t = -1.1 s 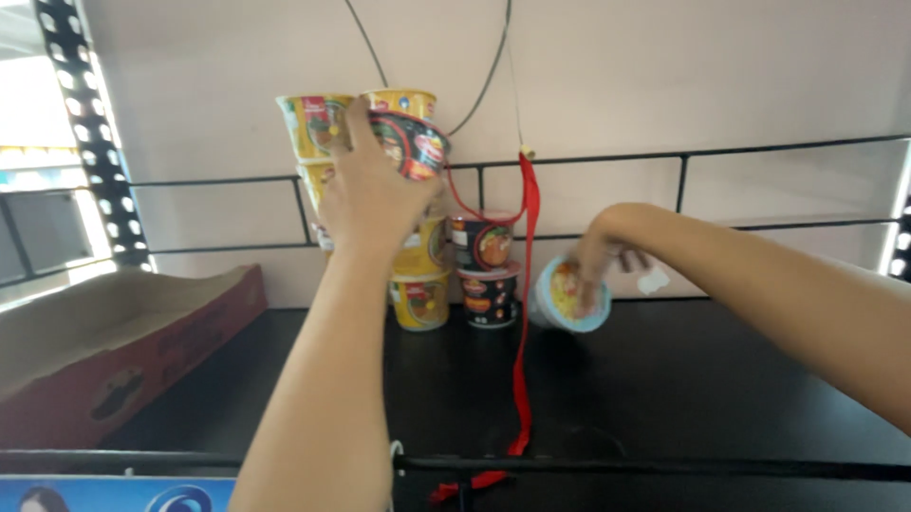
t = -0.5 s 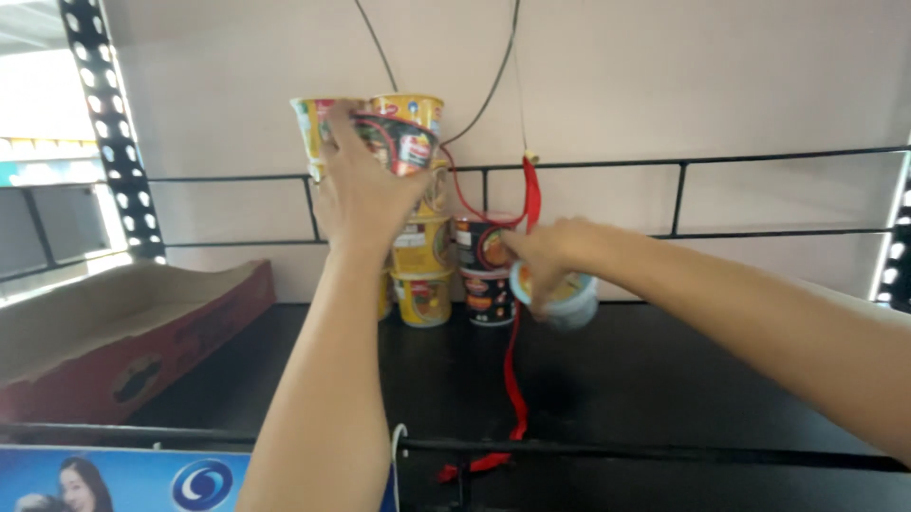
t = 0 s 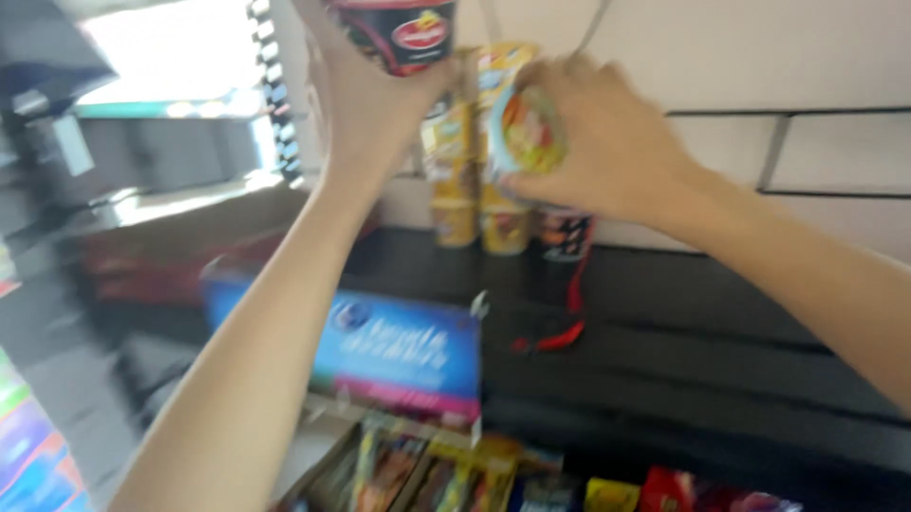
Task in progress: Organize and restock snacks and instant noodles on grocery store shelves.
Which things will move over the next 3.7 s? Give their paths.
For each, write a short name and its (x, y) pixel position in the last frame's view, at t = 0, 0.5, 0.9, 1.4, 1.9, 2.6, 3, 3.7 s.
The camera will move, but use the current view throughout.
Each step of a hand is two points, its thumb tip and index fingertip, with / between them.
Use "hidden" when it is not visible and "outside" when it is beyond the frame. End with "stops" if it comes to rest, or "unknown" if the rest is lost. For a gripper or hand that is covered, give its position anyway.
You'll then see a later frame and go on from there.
black noodle cup with red lid: (399, 31) outside outside outside outside outside outside outside
light blue noodle cup: (527, 131) (303, 466) outside outside outside outside outside outside
left hand: (451, 68)/outside outside outside outside outside outside outside outside
right hand: (511, 191)/(527, 88) outside/(243, 401) outside outside outside outside outside outside

